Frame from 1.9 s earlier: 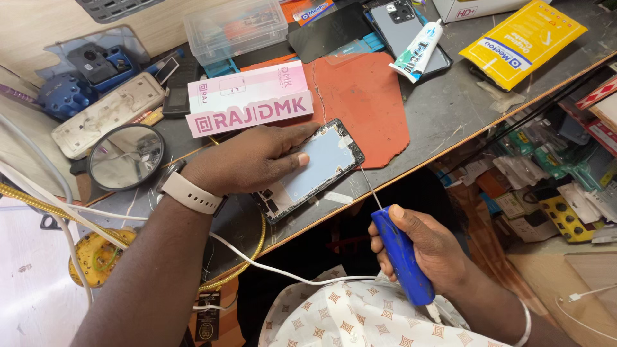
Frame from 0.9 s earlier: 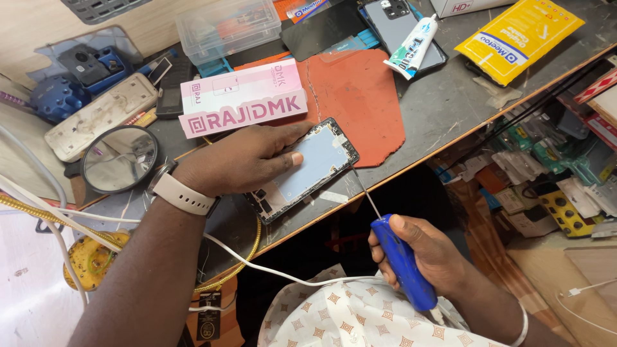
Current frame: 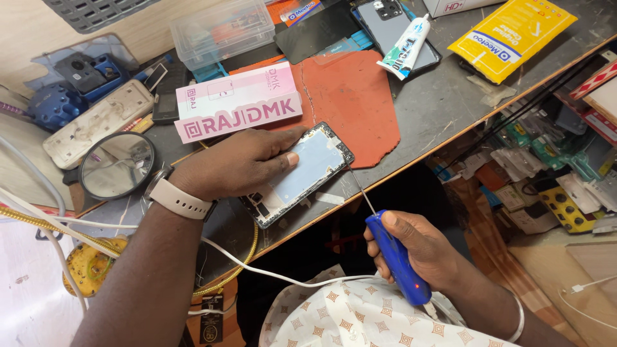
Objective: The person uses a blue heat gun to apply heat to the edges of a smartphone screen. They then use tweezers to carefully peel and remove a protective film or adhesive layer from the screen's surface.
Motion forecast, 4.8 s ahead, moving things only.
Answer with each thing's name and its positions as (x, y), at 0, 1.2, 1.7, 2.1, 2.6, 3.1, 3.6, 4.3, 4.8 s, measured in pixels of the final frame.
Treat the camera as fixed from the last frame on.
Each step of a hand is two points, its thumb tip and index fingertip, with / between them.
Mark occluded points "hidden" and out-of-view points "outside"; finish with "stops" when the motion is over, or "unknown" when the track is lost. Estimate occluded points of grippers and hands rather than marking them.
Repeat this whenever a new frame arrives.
blue corded rotary tool with metal tip: (396, 255) (387, 265) (388, 266) (369, 276) (365, 276) (382, 268) (365, 247) (386, 237) (388, 237)
left hand: (296, 161)/(307, 130) (296, 161)/(307, 129) (295, 161)/(307, 131) (295, 163)/(305, 130) (295, 160)/(305, 128) (290, 172)/(289, 159) (291, 181)/(292, 160) stops
right hand: (394, 213)/(373, 237) (385, 225)/(366, 249) (386, 224)/(365, 248) (363, 247)/(352, 272) (359, 250)/(350, 275) (376, 229)/(357, 247) (351, 205)/(337, 227) (378, 194)/(359, 216) (382, 193)/(362, 217)

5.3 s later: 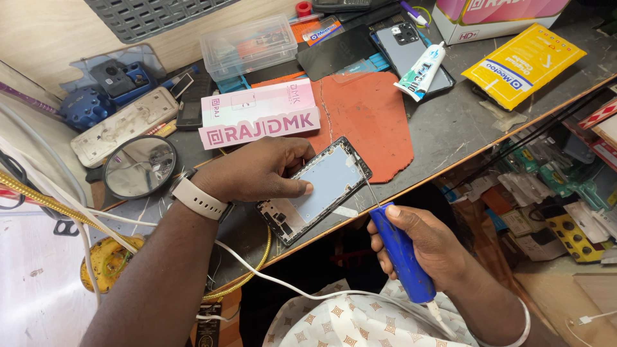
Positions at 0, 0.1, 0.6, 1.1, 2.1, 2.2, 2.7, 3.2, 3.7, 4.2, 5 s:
blue corded rotary tool with metal tip: (401, 252) (401, 252) (399, 252) (399, 253) (398, 252) (398, 252) (399, 253) (401, 249) (400, 248) (414, 259) (406, 268)
right hand: (395, 208)/(374, 229) (396, 208)/(374, 229) (394, 209)/(372, 231) (392, 209)/(371, 230) (393, 209)/(371, 230) (394, 209)/(372, 231) (394, 208)/(372, 230) (398, 202)/(373, 226) (400, 202)/(373, 226) (418, 215)/(389, 236) (408, 228)/(383, 247)

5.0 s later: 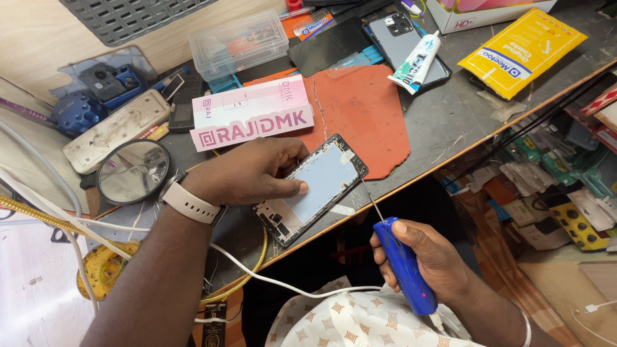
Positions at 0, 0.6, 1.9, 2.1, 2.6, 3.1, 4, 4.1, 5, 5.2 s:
blue corded rotary tool with metal tip: (403, 264) (404, 262) (407, 261) (403, 267) (404, 266) (405, 266) (379, 286) (375, 287) (367, 291) (367, 290)
disassembled smartphone frame with light blue panel: (309, 190) (310, 189) (312, 189) (311, 189) (310, 190) (310, 189) (313, 173) (312, 171) stops
left hand: (302, 191)/(303, 172) (303, 191)/(303, 173) (304, 191)/(302, 172) (303, 190)/(302, 172) (304, 191)/(302, 173) (303, 191)/(302, 172) (304, 161)/(307, 162) (305, 159)/(307, 160) stops
right hand: (403, 223)/(380, 243) (401, 222)/(379, 241) (415, 218)/(382, 238) (406, 227)/(378, 245) (409, 225)/(381, 244) (408, 225)/(382, 244) (373, 253)/(357, 270) (367, 258)/(353, 273) (358, 266)/(349, 282) (357, 266)/(349, 283)

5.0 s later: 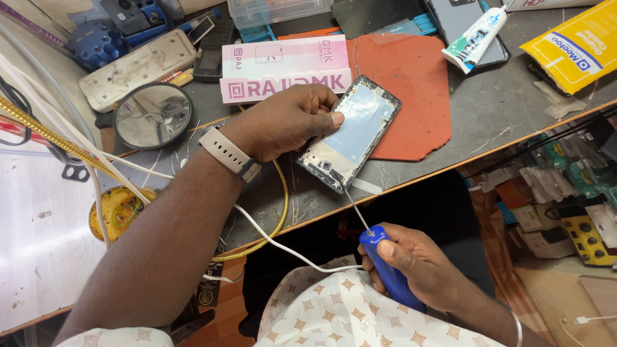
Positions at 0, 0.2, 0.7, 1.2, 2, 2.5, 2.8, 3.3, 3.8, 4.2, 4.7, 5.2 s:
blue corded rotary tool with metal tip: (389, 268) (388, 267) (389, 266) (390, 267) (394, 260) (393, 261) (393, 263) (391, 265) (393, 263) (393, 264) (411, 264) (401, 267)
disassembled smartphone frame with light blue panel: (349, 134) (349, 134) (350, 134) (350, 136) (351, 141) (352, 143) (352, 145) (351, 144) (352, 142) (353, 140) (363, 96) (361, 105)
left hand: (344, 118)/(343, 122) (344, 119)/(345, 120) (344, 119)/(345, 119) (343, 119)/(347, 121) (345, 124)/(350, 125) (347, 125)/(353, 126) (347, 127)/(349, 130) (347, 128)/(349, 129) (347, 130)/(346, 130) (350, 129)/(343, 137) (347, 108)/(354, 94) (354, 114)/(361, 94)
right hand: (385, 242)/(368, 257) (384, 242)/(368, 258) (385, 242)/(368, 256) (389, 243)/(368, 256) (395, 231)/(371, 243) (397, 233)/(371, 242) (395, 234)/(371, 246) (388, 237)/(369, 250) (394, 234)/(371, 247) (388, 235)/(372, 249) (416, 238)/(387, 244) (395, 240)/(379, 252)

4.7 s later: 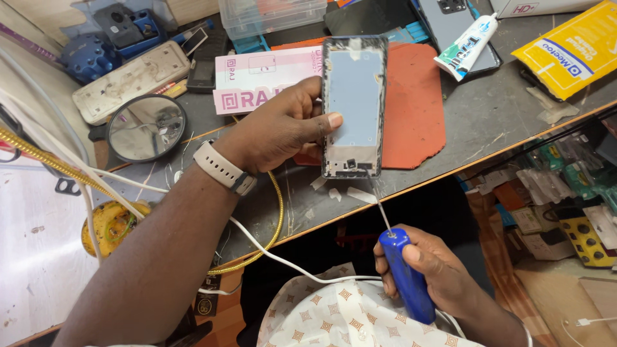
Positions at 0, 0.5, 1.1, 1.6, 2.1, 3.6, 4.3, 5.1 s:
blue corded rotary tool with metal tip: (406, 274) (396, 277) (417, 275) (418, 257) (407, 254) (394, 265) (391, 265) (399, 265)
disassembled smartphone frame with light blue panel: (354, 108) (352, 116) (351, 151) (365, 160) (395, 177) (408, 168) (407, 178) (411, 174)
left hand: (338, 120)/(345, 106) (345, 126)/(352, 105) (345, 133)/(348, 139) (337, 167)/(362, 112) (345, 204)/(384, 146) (365, 182)/(362, 184) (363, 181)/(362, 185) (362, 177)/(369, 181)
right hand: (410, 248)/(382, 254) (389, 250)/(374, 261) (421, 253)/(392, 252) (416, 229)/(394, 224) (402, 237)/(382, 219) (389, 226)/(367, 230) (393, 224)/(365, 230) (404, 225)/(373, 229)

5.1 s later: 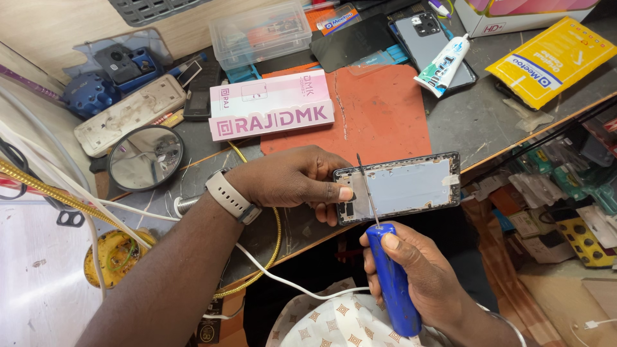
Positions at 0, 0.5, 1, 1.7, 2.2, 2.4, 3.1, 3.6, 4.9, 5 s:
blue corded rotary tool with metal tip: (392, 278) (395, 275) (394, 275) (394, 279) (415, 268) (429, 256) (424, 242) (419, 244) (413, 267) (417, 271)
disassembled smartphone frame with light blue panel: (396, 188) (395, 187) (395, 190) (393, 184) (391, 173) (388, 167) (384, 150) (382, 152) (386, 153) (387, 156)
left hand: (349, 194)/(358, 197) (349, 193)/(356, 199) (349, 193)/(354, 201) (347, 187)/(353, 196) (351, 180)/(351, 188) (351, 175)/(352, 184) (346, 165)/(354, 167) (347, 166)/(356, 167) (348, 167)/(356, 170) (348, 169)/(355, 173)
right hand: (393, 238)/(366, 244) (398, 236)/(369, 240) (397, 239)/(369, 241) (398, 241)/(368, 245) (446, 276)/(391, 222) (445, 276)/(402, 197) (444, 263)/(410, 191) (440, 269)/(406, 197) (419, 251)/(390, 210) (434, 226)/(389, 220)

